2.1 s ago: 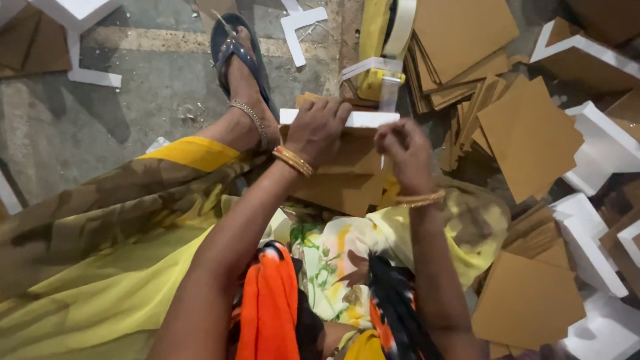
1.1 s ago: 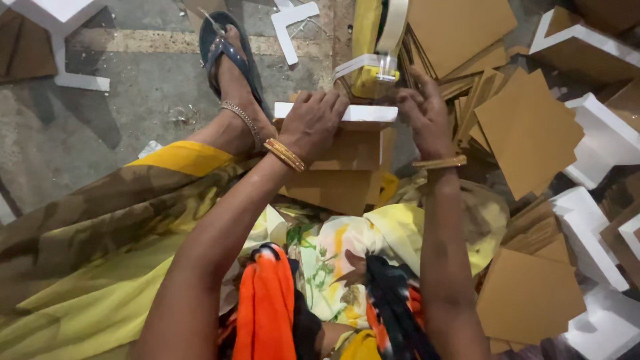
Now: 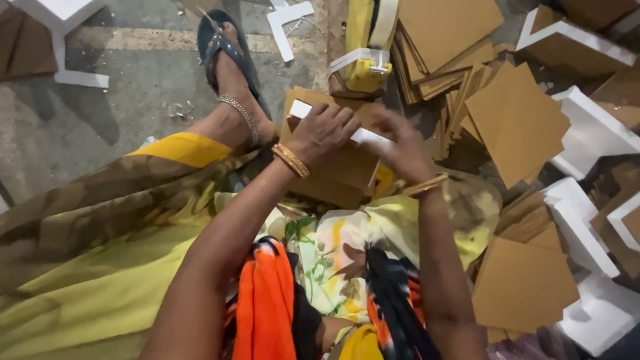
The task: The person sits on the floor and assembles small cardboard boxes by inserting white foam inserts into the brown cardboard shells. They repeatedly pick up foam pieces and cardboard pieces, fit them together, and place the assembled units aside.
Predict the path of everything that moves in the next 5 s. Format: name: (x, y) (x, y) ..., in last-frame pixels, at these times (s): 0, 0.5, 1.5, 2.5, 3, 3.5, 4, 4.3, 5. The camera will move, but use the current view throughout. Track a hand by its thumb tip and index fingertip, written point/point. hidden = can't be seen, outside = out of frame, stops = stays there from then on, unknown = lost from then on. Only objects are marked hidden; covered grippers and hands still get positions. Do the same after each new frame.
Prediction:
foam corner piece with cardboard cover: (338, 148) (365, 157) (395, 139) (396, 144) (389, 146) (385, 164) (387, 163) (385, 162) (456, 74)
left hand: (347, 131)/(352, 124) (320, 129)/(334, 113) (353, 125)/(361, 101) (343, 128)/(354, 96) (338, 129)/(350, 103) (350, 156)/(353, 128) (349, 157)/(357, 132) (341, 154)/(344, 131) (338, 140)/(334, 121)
right hand: (373, 144)/(377, 120) (407, 121)/(404, 105) (361, 138)/(359, 133) (379, 93)/(397, 62) (365, 98)/(386, 58) (364, 123)/(395, 78) (372, 110)/(397, 77) (370, 131)/(386, 95) (465, 102)/(472, 91)

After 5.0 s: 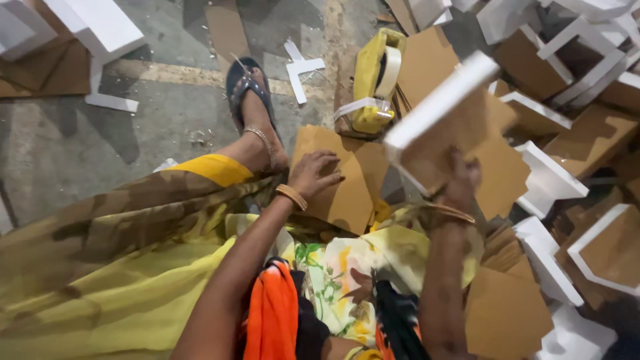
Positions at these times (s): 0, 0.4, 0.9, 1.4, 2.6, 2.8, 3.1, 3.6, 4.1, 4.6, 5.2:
foam corner piece with cardboard cover: (442, 125) (314, 161) (114, 216) (114, 216) hidden hidden hidden hidden hidden hidden hidden
white foam corner piece: hidden outside outside outside (350, 173) (351, 183) (360, 191) (358, 207) (349, 216) (356, 220) (363, 199)
brown cardboard sheet: (335, 182) (335, 182) (335, 182) (335, 182) (335, 182) (335, 182) (335, 182) (335, 182) (327, 169) (321, 172) (356, 156)
left hand: (340, 176)/(335, 159) (321, 150)/(317, 133) (270, 25)/(268, 20) (301, 6)/outside (326, 174)/(329, 153) (329, 177)/(339, 163) (339, 185)/(348, 172) (338, 219)/(346, 204) (331, 232)/(340, 212) (336, 238)/(346, 217) (331, 205)/(344, 189)
right hand: (454, 148)/(459, 139) (258, 180)/(246, 155) (324, 188)/(341, 161) (325, 188)/(342, 161) (374, 194)/(381, 184) (408, 191)/(418, 177) (402, 180)/(406, 168) (386, 179)/(389, 152) (338, 172)/(337, 146) (358, 161)/(361, 152) (390, 187)/(390, 175)

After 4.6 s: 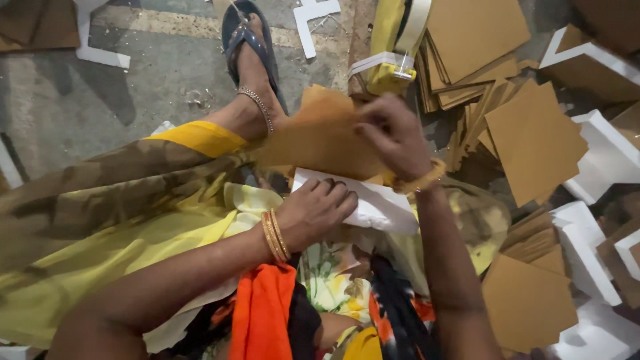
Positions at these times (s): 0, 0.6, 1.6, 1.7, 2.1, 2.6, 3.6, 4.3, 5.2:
white foam corner piece: (355, 201) (364, 178) (361, 178) (362, 176) (357, 181) (369, 161) (362, 147) stops
brown cardboard sheet: (322, 143) (364, 121) (357, 128) (358, 127) (362, 142) (369, 132) hidden hidden hidden
left hand: (335, 215)/(348, 194) (331, 180)/(347, 163) (337, 174)/(359, 157) (336, 172)/(361, 154) (333, 158)/(363, 126) (348, 138)/(364, 123) (332, 130)/(323, 101) (359, 138)/(360, 114) (362, 139)/(360, 114)
right hand: (366, 131)/(370, 120) (404, 160)/(406, 147) (406, 150)/(406, 142) (409, 153)/(410, 144) (409, 167)/(409, 156) (394, 164)/(415, 134) (391, 152)/(416, 130) (400, 159)/(428, 124) (540, 181)/(545, 158)

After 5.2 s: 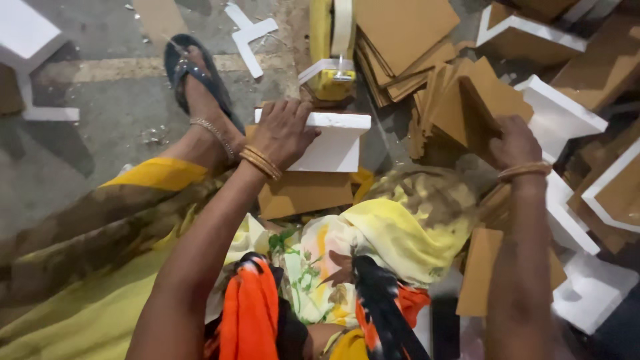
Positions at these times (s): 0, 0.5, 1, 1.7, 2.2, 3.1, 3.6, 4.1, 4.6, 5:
white foam corner piece: (318, 138) (269, 165) (327, 120) (326, 119) (322, 119) (311, 115) (310, 113) (309, 104) (312, 105) (308, 109)
brown cardboard sheet: (480, 110) (322, 160) (316, 146) (319, 148) (314, 148) (312, 146) (312, 145) stops
left hand: (317, 133)/(309, 110) (312, 120)/(314, 103) (311, 130)/(312, 106) (302, 129)/(309, 106) (296, 129)/(304, 108) (303, 124)/(306, 102) (303, 119)/(307, 100) (303, 111)/(305, 89) (301, 113)/(307, 89) (298, 114)/(304, 92)
right hand: (496, 139)/(496, 117) (341, 179)/(332, 161) (328, 169)/(322, 146) (361, 130)/(379, 100) (339, 132)/(368, 104) (343, 143)/(354, 103) (354, 57)/(350, 62) (351, 132)/(353, 124) (355, 126)/(369, 89) (349, 101)/(365, 65)

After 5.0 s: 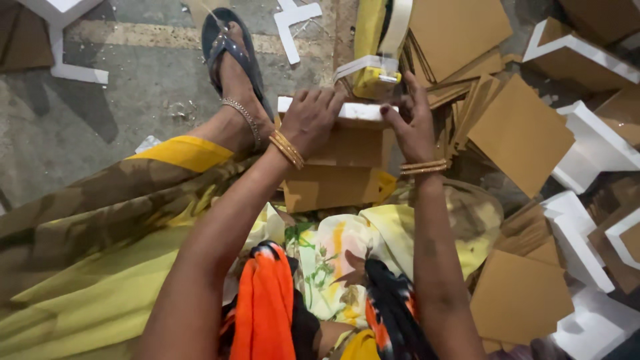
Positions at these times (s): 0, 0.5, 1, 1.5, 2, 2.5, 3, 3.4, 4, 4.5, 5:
white foam corner piece: (341, 110) (344, 112) (349, 138) (350, 130) (370, 129) (379, 132) (394, 123) (402, 130) (403, 128) (407, 118) (406, 121)
brown cardboard sheet: (340, 143) (341, 145) (338, 167) (340, 160) (358, 160) (367, 160) (377, 150) (389, 156) (392, 156) (395, 150) (396, 152)
left hand: (330, 114)/(340, 93) (335, 116)/(343, 94) (341, 139)/(351, 123) (340, 133)/(350, 119) (323, 121)/(338, 107) (320, 116)/(335, 106) (337, 110)/(350, 98) (350, 125)/(359, 104) (342, 125)/(358, 101) (351, 116)/(360, 93) (373, 123)/(360, 97)
right hand: (384, 108)/(406, 73) (382, 91)/(399, 55) (383, 140)/(389, 98) (383, 147)/(394, 115) (391, 155)/(400, 137) (423, 88)/(419, 79) (364, 135)/(365, 127) (350, 151)/(350, 139) (368, 135)/(362, 137) (368, 142)/(365, 146) (365, 135)/(361, 134)

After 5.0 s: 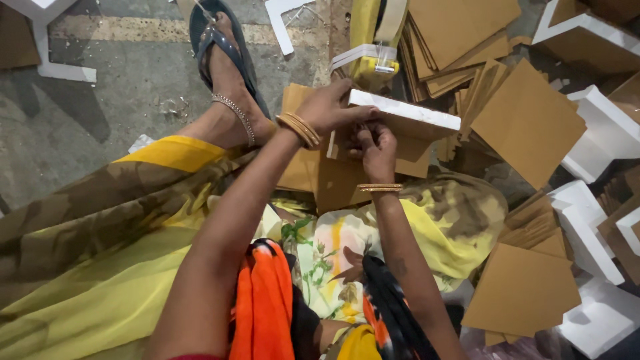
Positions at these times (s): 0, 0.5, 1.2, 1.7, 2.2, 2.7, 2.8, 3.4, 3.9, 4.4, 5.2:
white foam corner piece: (403, 111) (402, 112) (394, 126) (395, 129) (392, 140) (391, 142) (391, 138) (388, 140) (391, 140) (387, 138) (330, 113)
brown cardboard sheet: (394, 143) (391, 143) (375, 155) (378, 157) (375, 168) (371, 167) (372, 165) (372, 169) (374, 168) (366, 166) (333, 145)
left hand: (369, 114)/(355, 86) (348, 118)/(351, 80) (344, 123)/(352, 102) (349, 135)/(353, 102) (337, 135)/(348, 110) (329, 141)/(344, 114) (330, 142)/(344, 114) (347, 149)/(345, 118) (357, 147)/(358, 121) (334, 148)/(335, 120) (338, 118)/(348, 95)
right hand: (361, 126)/(358, 125) (360, 138)/(360, 137) (372, 129)/(403, 83) (374, 96)/(398, 53) (364, 100)/(392, 55) (352, 104)/(354, 86) (349, 102)/(349, 87) (353, 114)/(349, 98) (359, 110)/(350, 93) (349, 148)/(352, 117) (342, 192)/(344, 177)

